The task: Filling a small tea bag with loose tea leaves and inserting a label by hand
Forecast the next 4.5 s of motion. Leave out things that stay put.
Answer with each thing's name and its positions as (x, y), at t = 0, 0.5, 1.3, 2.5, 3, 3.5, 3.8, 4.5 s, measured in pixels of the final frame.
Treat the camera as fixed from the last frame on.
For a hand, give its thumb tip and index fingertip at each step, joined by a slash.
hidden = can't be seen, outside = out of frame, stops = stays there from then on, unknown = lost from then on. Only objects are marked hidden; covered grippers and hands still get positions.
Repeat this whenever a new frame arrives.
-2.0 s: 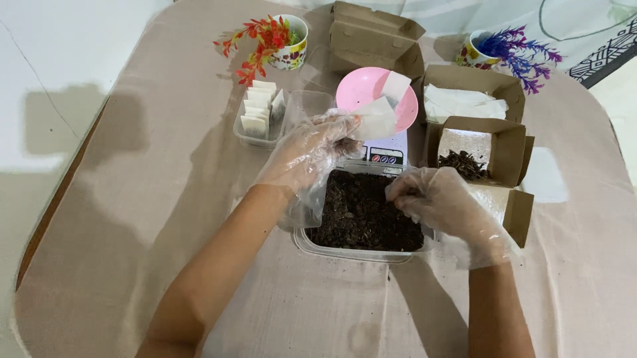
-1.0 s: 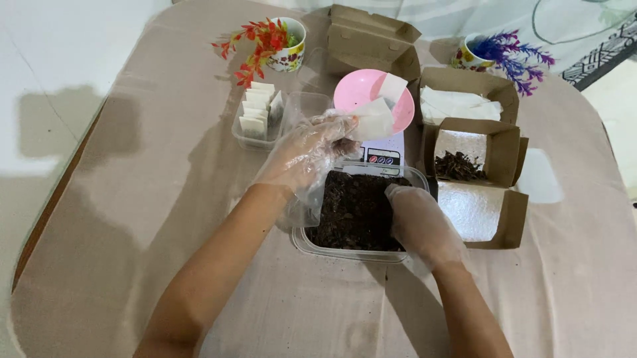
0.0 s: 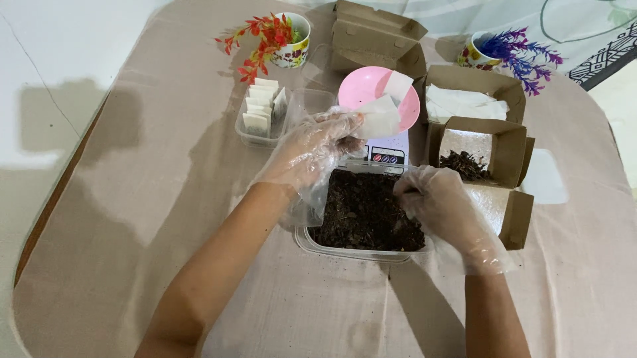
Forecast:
right hand: (402, 200)/(398, 198) (437, 169)/(428, 165) (397, 233)/(403, 221) (400, 205)/(395, 200) (401, 204)/(395, 188) (400, 204)/(396, 195) (405, 199)/(406, 196) (395, 187)/(392, 191)

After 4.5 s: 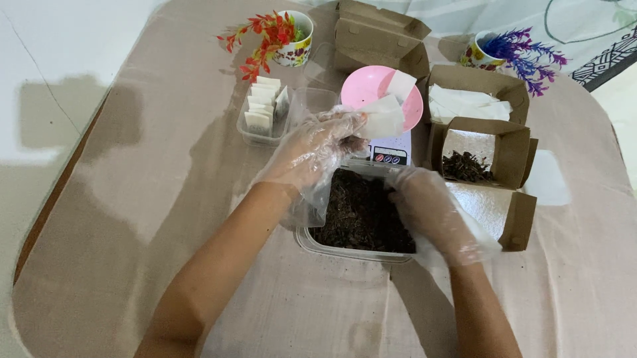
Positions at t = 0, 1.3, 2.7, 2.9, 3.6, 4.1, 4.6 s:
right hand: (398, 187)/(395, 191) (398, 188)/(392, 184) (394, 203)/(386, 197) (387, 200)/(378, 200) (360, 201)/(353, 193) (367, 226)/(362, 209) (370, 232)/(366, 215)

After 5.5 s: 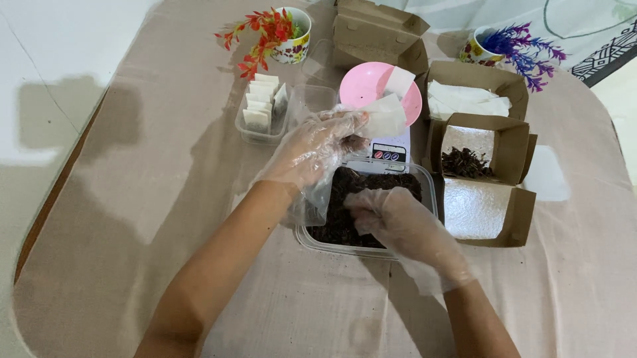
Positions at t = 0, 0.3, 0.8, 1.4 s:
left hand: (362, 118)/(359, 119) (364, 116)/(359, 119) (351, 127)/(357, 120) (355, 120)/(363, 115)
right hand: (356, 222)/(348, 209) (407, 188)/(406, 187) (398, 194)/(391, 191) (384, 206)/(376, 200)

